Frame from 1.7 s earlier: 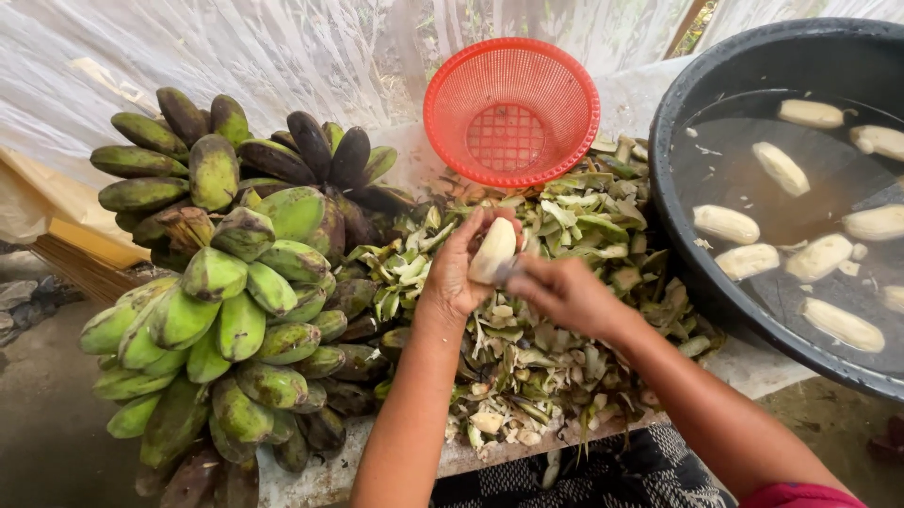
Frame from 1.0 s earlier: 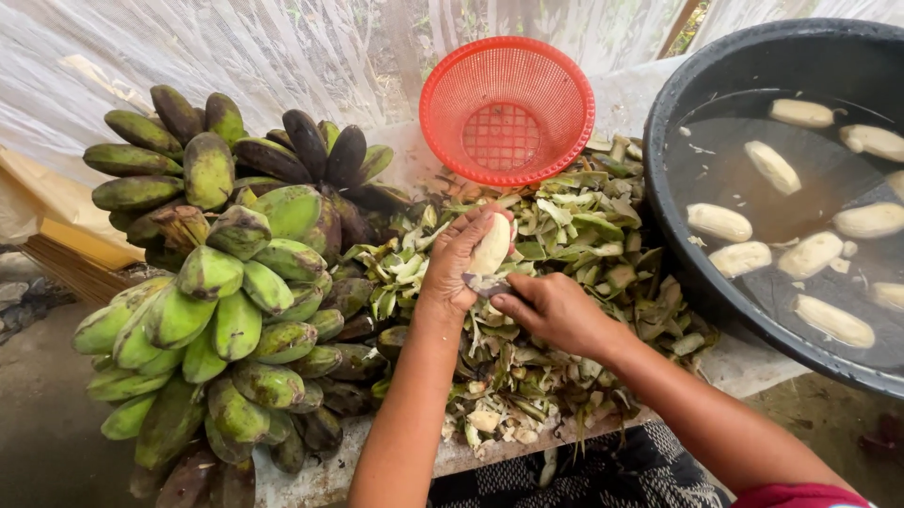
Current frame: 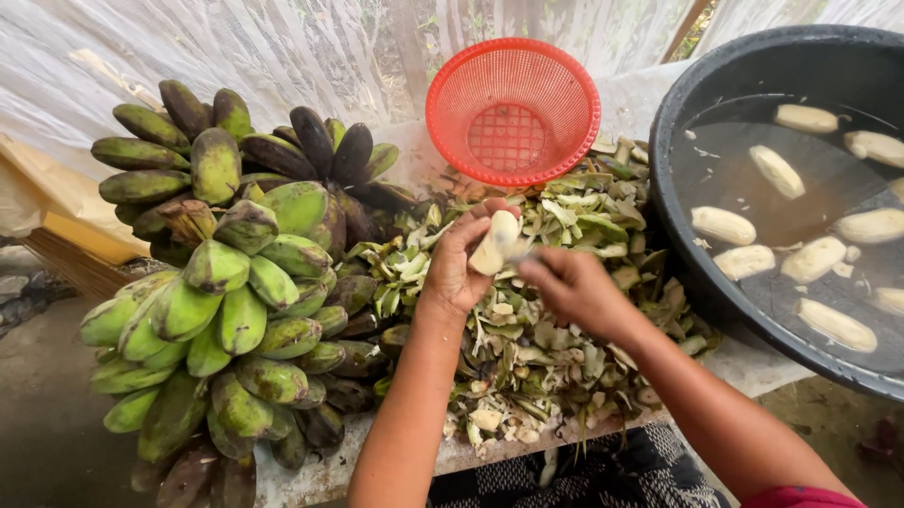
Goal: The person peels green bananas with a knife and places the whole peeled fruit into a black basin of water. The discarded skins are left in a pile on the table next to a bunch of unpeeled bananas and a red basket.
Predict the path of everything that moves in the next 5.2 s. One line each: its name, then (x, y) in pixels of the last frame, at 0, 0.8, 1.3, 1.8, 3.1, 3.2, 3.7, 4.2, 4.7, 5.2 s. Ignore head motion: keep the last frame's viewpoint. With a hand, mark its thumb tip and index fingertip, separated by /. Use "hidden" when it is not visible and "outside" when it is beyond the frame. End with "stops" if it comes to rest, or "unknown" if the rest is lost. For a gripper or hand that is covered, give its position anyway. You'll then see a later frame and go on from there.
short peeled banana: (494, 244) (488, 246) (488, 246) (492, 248) (490, 249) (490, 248) (504, 238) (510, 238) (507, 240) (514, 255)
kitchen knife: (523, 255) (498, 283) (515, 250) (533, 229) (520, 255) (495, 289) (570, 220) (539, 274) (564, 224) (543, 232)
left hand: (485, 220)/(498, 206) (482, 211)/(491, 206) (468, 202)/(492, 207) (464, 206)/(494, 212) (485, 209)/(495, 212) (485, 211)/(496, 214) (526, 248)/(524, 207) (494, 221)/(515, 194) (491, 218)/(516, 198) (504, 225)/(523, 210)
right hand: (521, 268)/(520, 280) (499, 297)/(523, 304) (511, 262)/(528, 273) (529, 241)/(548, 248) (515, 271)/(526, 280) (502, 301)/(521, 302) (577, 236)/(571, 195) (535, 295)/(533, 220) (560, 251)/(569, 199) (540, 254)/(538, 206)

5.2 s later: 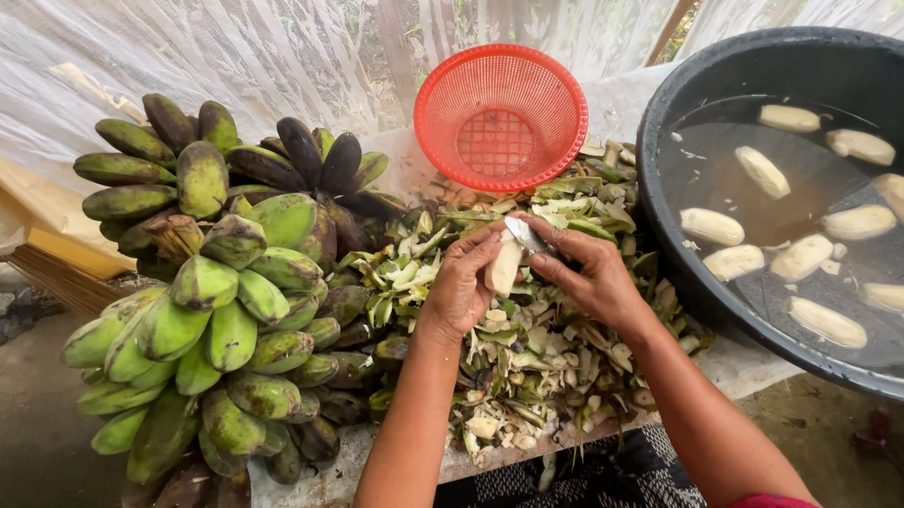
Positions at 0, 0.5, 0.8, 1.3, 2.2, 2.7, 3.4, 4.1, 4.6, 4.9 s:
short peeled banana: (504, 262) (505, 259) (514, 257) (516, 261) (485, 257) stops
kitchen knife: (533, 240) (539, 239) (550, 262) (545, 256) (519, 262) (533, 253) (534, 255) (526, 263) (532, 258) (533, 258)
left hand: (493, 233)/(512, 218) (496, 235)/(510, 219) (507, 248)/(506, 227) (514, 263)/(504, 232) (476, 224)/(494, 218) (481, 231)/(497, 220) (484, 233)/(492, 219) (474, 224)/(489, 215) (477, 237)/(490, 208) (484, 248)/(484, 208)
right hand: (530, 262)/(527, 214) (544, 257)/(533, 216) (555, 282)/(539, 229) (554, 274)/(536, 235) (524, 260)/(534, 283) (538, 253)/(527, 274) (540, 247)/(538, 272) (529, 259)/(523, 280) (536, 256)/(531, 282) (540, 259)/(541, 287)

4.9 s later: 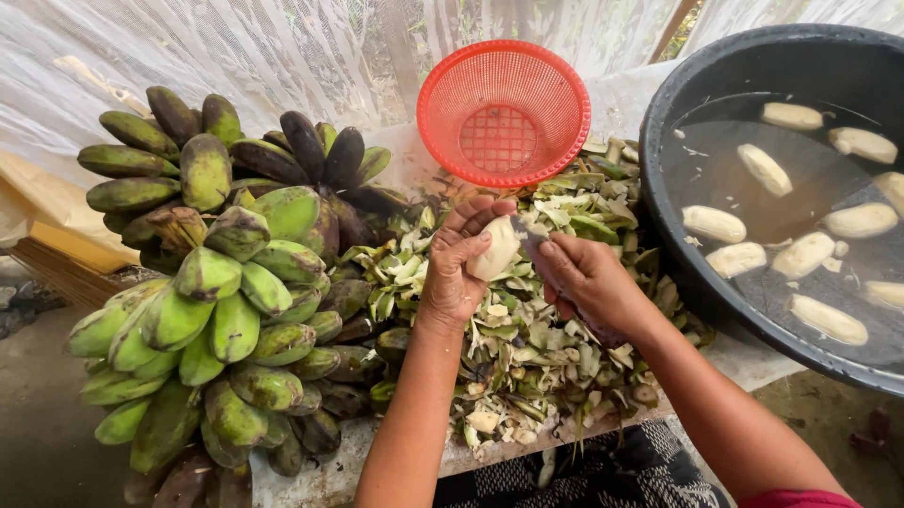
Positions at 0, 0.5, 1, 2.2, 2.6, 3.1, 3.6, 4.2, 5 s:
kitchen knife: (535, 250) (539, 246) (515, 300) (540, 270) (512, 303) (513, 303) (538, 293) (519, 303) (518, 316)
left hand: (486, 240)/(486, 200) (489, 239)/(490, 200) (485, 228)/(488, 198) (460, 238)/(486, 208) (470, 247)/(486, 211) (467, 250)/(479, 214) (469, 254)/(491, 214) (482, 263)/(497, 223) (468, 264)/(491, 227)
right hand: (542, 251)/(542, 280) (547, 243)/(552, 275) (525, 297)/(527, 316) (543, 289)/(552, 220) (519, 324)/(503, 264) (521, 326)/(501, 268) (535, 312)/(517, 261) (531, 316)/(507, 274) (523, 335)/(506, 277)

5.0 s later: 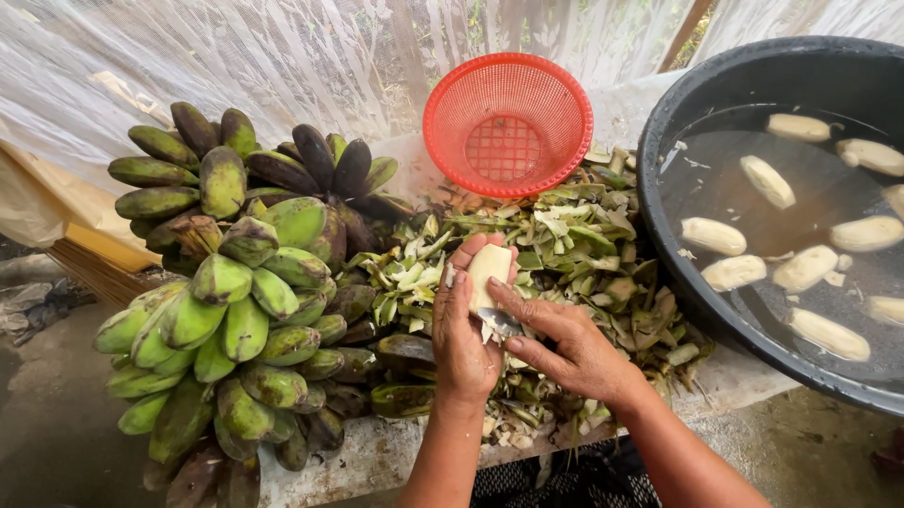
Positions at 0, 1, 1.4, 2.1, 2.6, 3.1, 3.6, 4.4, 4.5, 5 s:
short peeled banana: (489, 275) (481, 275) (491, 282) (492, 290) (497, 288) (492, 293) (496, 298) (609, 217) (702, 183) (750, 202)
kitchen knife: (504, 326) (579, 281) (516, 313) (526, 300) (535, 296) (521, 306) (557, 272) (590, 350) (585, 328) (490, 306)
left hand: (456, 274)/(479, 239) (431, 262)/(485, 240) (461, 267)/(491, 239) (456, 278)/(485, 251) (452, 268)/(495, 254) (462, 274)/(491, 259) (466, 275)/(499, 265) (584, 198)/(605, 188) (707, 160)/(704, 143) (393, 315)/(384, 274)
right hand: (509, 344)/(495, 288) (577, 275)/(570, 233) (514, 333)/(527, 240) (522, 323)/(517, 257) (538, 310)/(539, 237) (514, 329)/(510, 257) (559, 266)/(535, 238) (579, 259)/(550, 265) (577, 262)/(549, 269) (466, 334)/(459, 302)

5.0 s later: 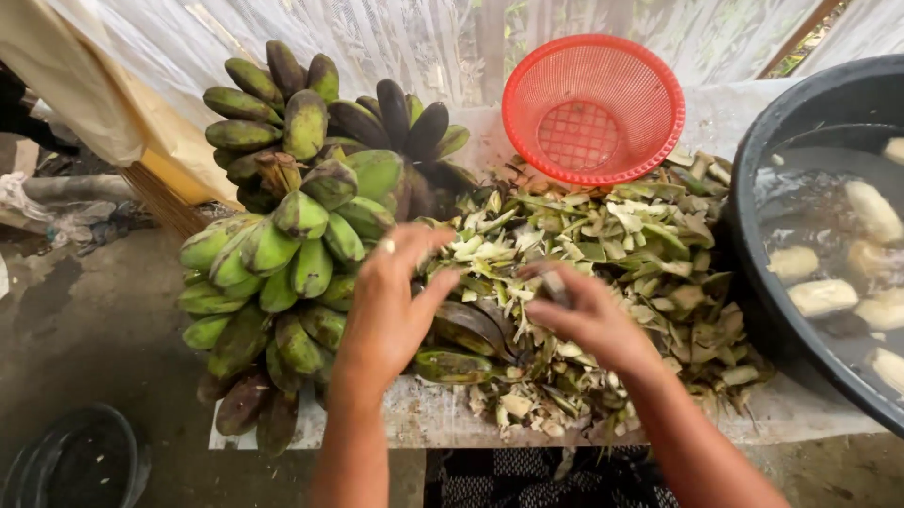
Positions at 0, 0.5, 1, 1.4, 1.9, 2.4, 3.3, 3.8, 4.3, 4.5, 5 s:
short peeled banana: (886, 214) outside stops
kitchen knife: (558, 289) (611, 297) (568, 243) (521, 352) (628, 319) (592, 243) (612, 267) (622, 271) (720, 247) (670, 277) (588, 275)
small cluster of green bananas: (462, 339) (502, 307) (541, 239) (505, 238) (521, 213) stops
single green banana: hidden hidden hidden (516, 314) (604, 267) (556, 233) (588, 242) (575, 267) (516, 260) (520, 240) (563, 250)
left hand: (469, 278)/(466, 237) (487, 348)/(506, 301) (535, 238)/(536, 200) (455, 197)/(461, 190) (569, 260)/(592, 289) (597, 251)/(573, 210) (578, 280)/(576, 224) (590, 290)/(580, 242) (537, 256)/(527, 231) (500, 227)/(515, 207) (538, 240)/(560, 242)
right hand: (530, 312)/(525, 280) (582, 286)/(566, 261) (533, 270)/(552, 217) (528, 346)/(529, 310) (599, 290)/(629, 277) (610, 281)/(602, 225) (615, 256)/(614, 271) (638, 249)/(620, 267) (758, 228)/(707, 270) (705, 247)/(624, 248) (588, 305)/(604, 234)

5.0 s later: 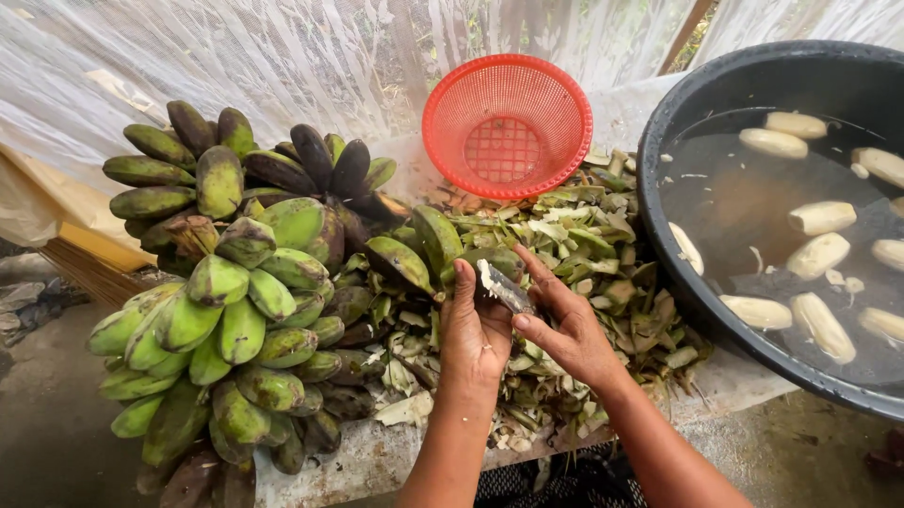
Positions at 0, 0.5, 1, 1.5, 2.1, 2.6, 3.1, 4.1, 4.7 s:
kitchen knife: (510, 292) (523, 275) (594, 261) (519, 292) (500, 324) (531, 314) (548, 259) (504, 325) (532, 292)
single green banana: (484, 271) (487, 277) (468, 301) (470, 280) (471, 283) (480, 288) (467, 282) (472, 283) (480, 288)
left hand: (457, 266)/(482, 263) (471, 281)/(476, 262) (432, 277)/(468, 272) (445, 267)/(459, 243) (443, 271)/(464, 248) (446, 286)/(464, 254) (429, 277)/(447, 246) (437, 273)/(448, 246) (449, 278)/(462, 254)
right hand: (513, 322)/(519, 249) (530, 294)/(524, 272) (597, 239)/(572, 216) (534, 323)/(518, 285) (512, 346)/(499, 287) (531, 295)/(520, 287) (546, 283)/(549, 229) (511, 349)/(504, 277) (541, 321)/(536, 264)

